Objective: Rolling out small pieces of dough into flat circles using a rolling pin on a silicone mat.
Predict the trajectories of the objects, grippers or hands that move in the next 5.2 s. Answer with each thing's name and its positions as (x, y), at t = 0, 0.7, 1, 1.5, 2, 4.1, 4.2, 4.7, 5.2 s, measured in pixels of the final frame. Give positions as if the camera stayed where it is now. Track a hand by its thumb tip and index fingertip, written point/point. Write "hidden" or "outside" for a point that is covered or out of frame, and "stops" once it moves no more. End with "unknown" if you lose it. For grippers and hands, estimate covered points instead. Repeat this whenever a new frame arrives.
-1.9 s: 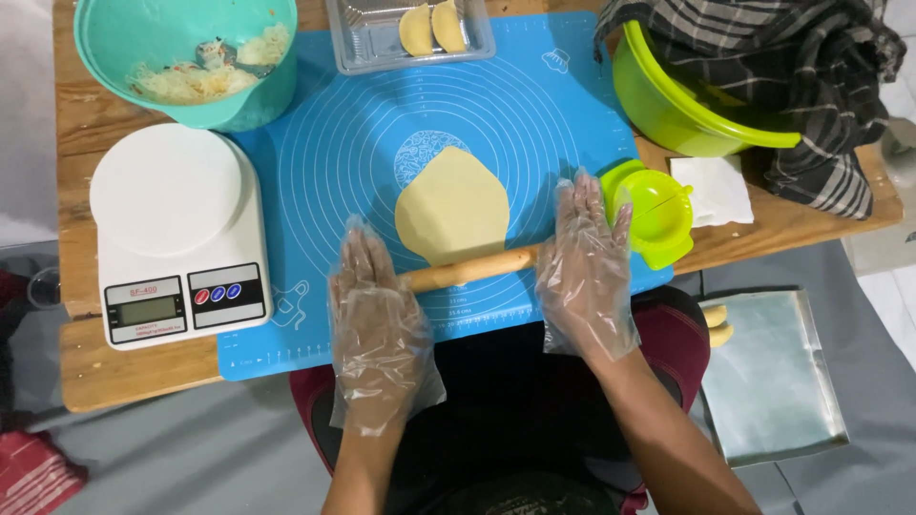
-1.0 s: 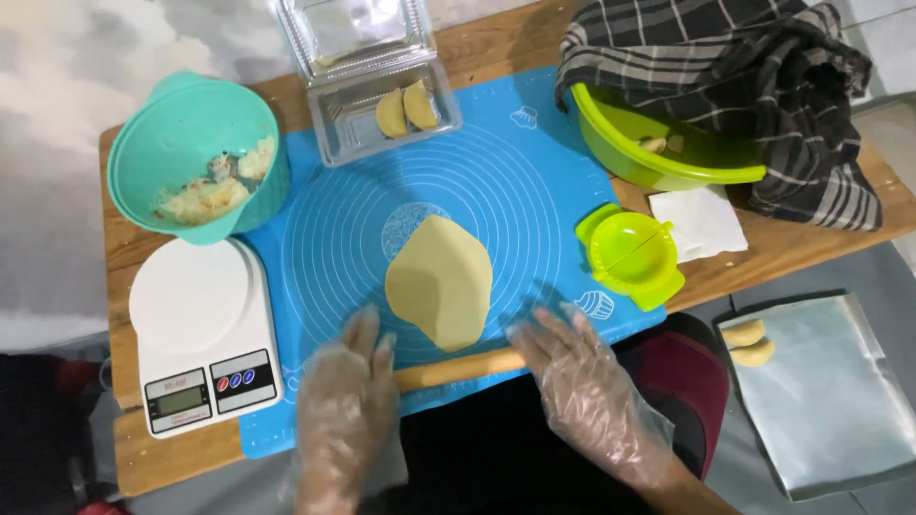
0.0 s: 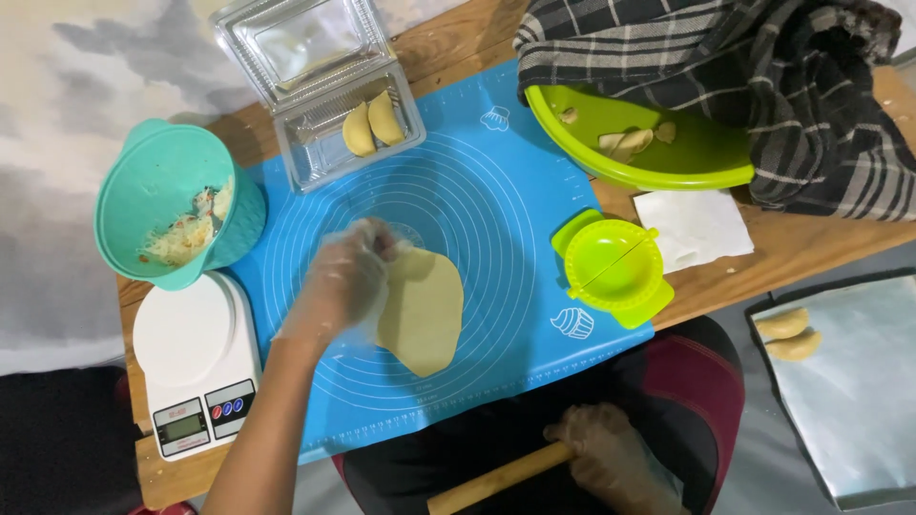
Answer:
wooden rolling pin: (518, 472) (514, 466) (515, 467) (515, 470) (517, 470) (516, 462) (520, 461) (499, 493) (376, 361)
flat piece of dough: (421, 309) (436, 348) (445, 351) (414, 312) (434, 314) (415, 301) (415, 300) (407, 303) (407, 303)
left hand: (381, 256)/(395, 253) (391, 352)/(409, 343) (379, 310)/(394, 305) (384, 309)/(355, 282) (405, 282)/(412, 273) (448, 398)/(436, 337) (443, 400)/(433, 340) (406, 392)/(395, 338) (287, 294)/(198, 338)
right hand: (577, 447)/(543, 437) (566, 444)/(541, 437) (574, 445)/(544, 437) (572, 445)/(540, 438) (570, 449)/(539, 440) (564, 463)/(538, 449) (567, 465)/(541, 447) (544, 473)/(523, 463) (469, 356)/(463, 334)

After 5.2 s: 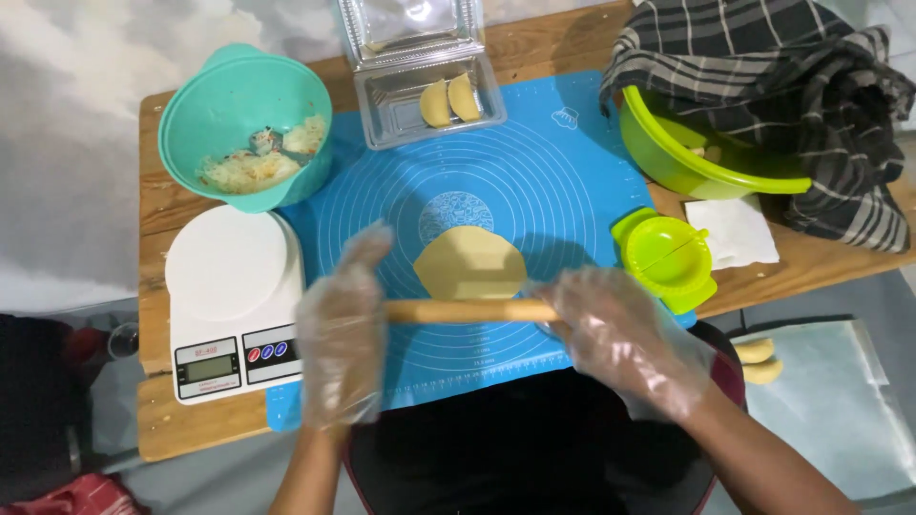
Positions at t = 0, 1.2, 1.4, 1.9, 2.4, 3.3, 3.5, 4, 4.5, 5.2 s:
wooden rolling pin: (467, 310) (467, 261) (468, 253) (468, 246) (467, 245) (465, 224) (464, 227) (466, 240) (469, 266) (469, 248)
left hand: (377, 236)/(321, 250) (423, 194)/(383, 145) (419, 186)/(379, 136) (402, 168)/(356, 124) (423, 195)/(381, 141) (404, 157)/(381, 160) (408, 165)/(381, 157) (416, 191)/(377, 139) (409, 229)/(376, 181) (404, 206)/(370, 155)
right hand: (549, 319)/(542, 300) (497, 186)/(509, 140) (503, 171)/(511, 132) (501, 153)/(509, 140) (493, 162)/(504, 140) (501, 120)/(513, 85) (496, 128)/(506, 86) (495, 157)/(514, 114) (507, 202)/(520, 153) (499, 170)/(537, 123)

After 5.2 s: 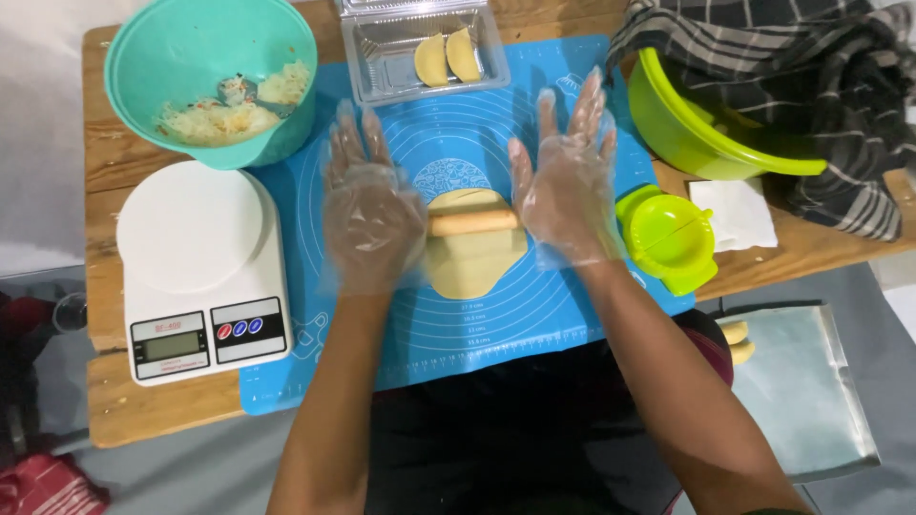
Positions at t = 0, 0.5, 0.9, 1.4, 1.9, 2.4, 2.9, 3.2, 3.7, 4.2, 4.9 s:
wooden rolling pin: (471, 222) (471, 189) (470, 186) (468, 181) (463, 168) (446, 169) (453, 218) (448, 199) (449, 188) (452, 179) (454, 164)
left hand: (401, 172)/(364, 112) (393, 121)/(375, 73) (393, 122)/(373, 114) (366, 120)/(361, 125) (410, 124)/(405, 93) (391, 176)/(366, 185) (418, 170)/(375, 124) (407, 138)/(377, 79) (403, 126)/(371, 142) (389, 120)/(373, 108) (391, 82)/(340, 91)
right hand: (509, 135)/(550, 86) (513, 75)/(538, 27) (510, 70)/(528, 49) (514, 55)/(537, 23) (510, 80)/(538, 20) (504, 183)/(487, 163) (488, 187)/(491, 143) (479, 139)/(514, 78) (475, 105)/(511, 51) (484, 80)/(523, 29) (505, 44)/outside

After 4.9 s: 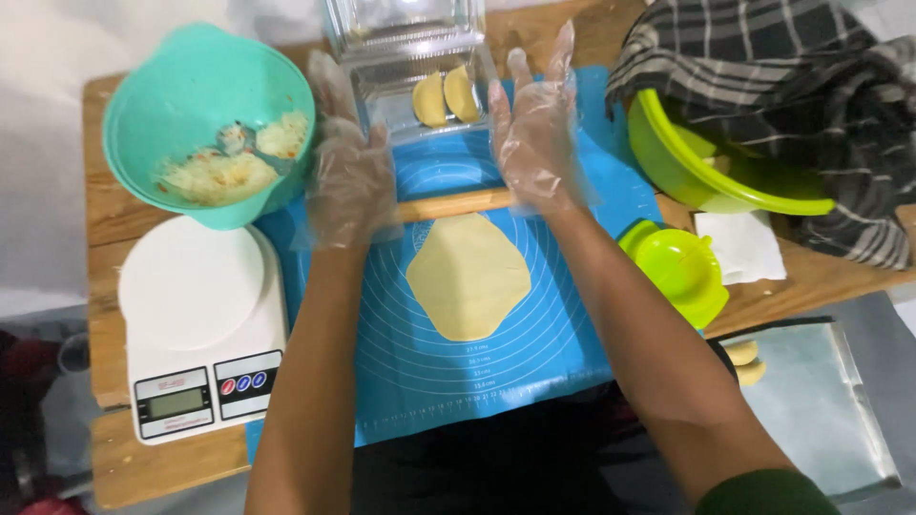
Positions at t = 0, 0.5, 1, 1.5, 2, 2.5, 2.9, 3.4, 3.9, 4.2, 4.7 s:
wooden rolling pin: (449, 205) (444, 212) (468, 276) (464, 272) (472, 300) (477, 320) (485, 333) (490, 341) (498, 350) (501, 358) (494, 336)
left hand: (384, 127)/(333, 137) (420, 230)/(410, 199) (432, 282)/(412, 262) (410, 214)/(371, 164) (407, 280)/(385, 222) (410, 303)/(385, 267) (384, 325)/(376, 309) (423, 358)/(392, 325) (455, 371)/(406, 329) (461, 383)/(416, 345) (440, 336)/(398, 290)
right hand: (497, 84)/(553, 24) (490, 172)/(509, 190) (500, 223)/(525, 240) (500, 178)/(524, 128) (510, 225)/(524, 167) (529, 254)/(530, 196) (549, 274)/(540, 219) (562, 299)/(560, 235) (572, 306)/(576, 244) (572, 317)/(580, 256) (549, 278)/(553, 214)

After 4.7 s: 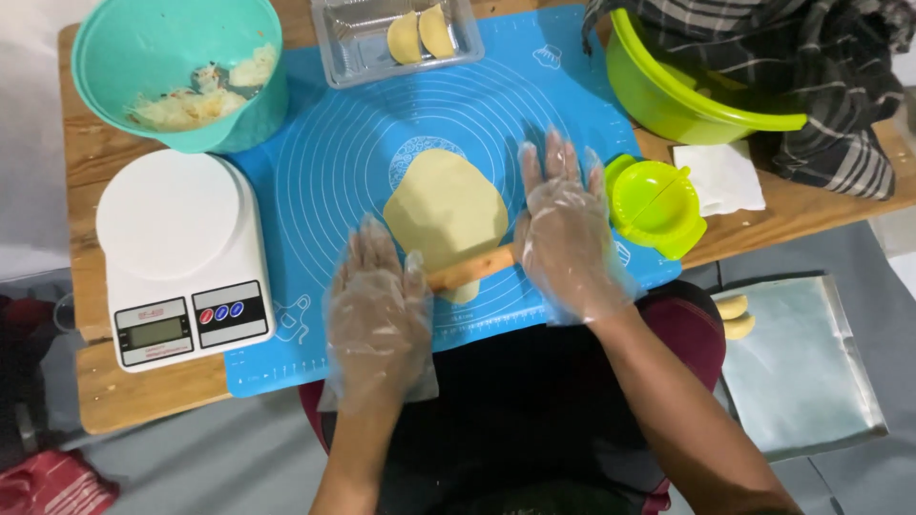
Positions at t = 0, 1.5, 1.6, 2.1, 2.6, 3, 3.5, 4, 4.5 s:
wooden rolling pin: (471, 267) (479, 272) (475, 259) (456, 209) (461, 233) (456, 189) (458, 213) (452, 184) (448, 181)
left hand: (414, 262)/(373, 221) (431, 264)/(382, 221) (424, 235)/(375, 194) (386, 137)/(338, 90) (410, 192)/(361, 142) (396, 118)/(344, 73) (417, 182)/(368, 128) (386, 112)/(335, 64) (389, 108)/(339, 54)
right hand: (527, 211)/(529, 145) (540, 215)/(549, 152) (528, 197)/(539, 134) (485, 103)/(510, 63) (489, 152)/(511, 109) (484, 83)/(504, 53) (496, 151)/(486, 92) (482, 78)/(502, 47) (475, 80)/(495, 45)

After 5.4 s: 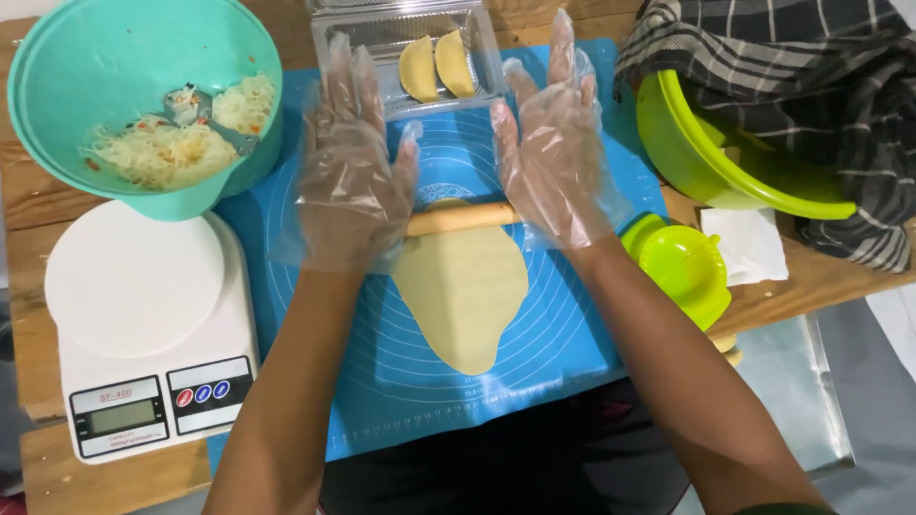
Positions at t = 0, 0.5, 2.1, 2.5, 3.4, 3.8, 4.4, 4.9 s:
wooden rolling pin: (457, 217) (457, 206) (465, 208) (466, 191) (511, 145) (587, 155) (588, 148) (602, 161)
left hand: (411, 128)/(362, 54) (397, 106)/(349, 25) (405, 150)/(351, 86) (412, 126)/(357, 62) (400, 175)/(361, 190) (456, 199)/(435, 184) (427, 182)/(413, 184) (456, 209)/(451, 204)
right hand: (493, 102)/(513, 43) (483, 79)/(501, 2) (496, 94)/(535, 65) (497, 73)/outside (574, 203)/(548, 162) (564, 188)/(599, 169) (593, 187)/(607, 159) (515, 249)/(540, 215)

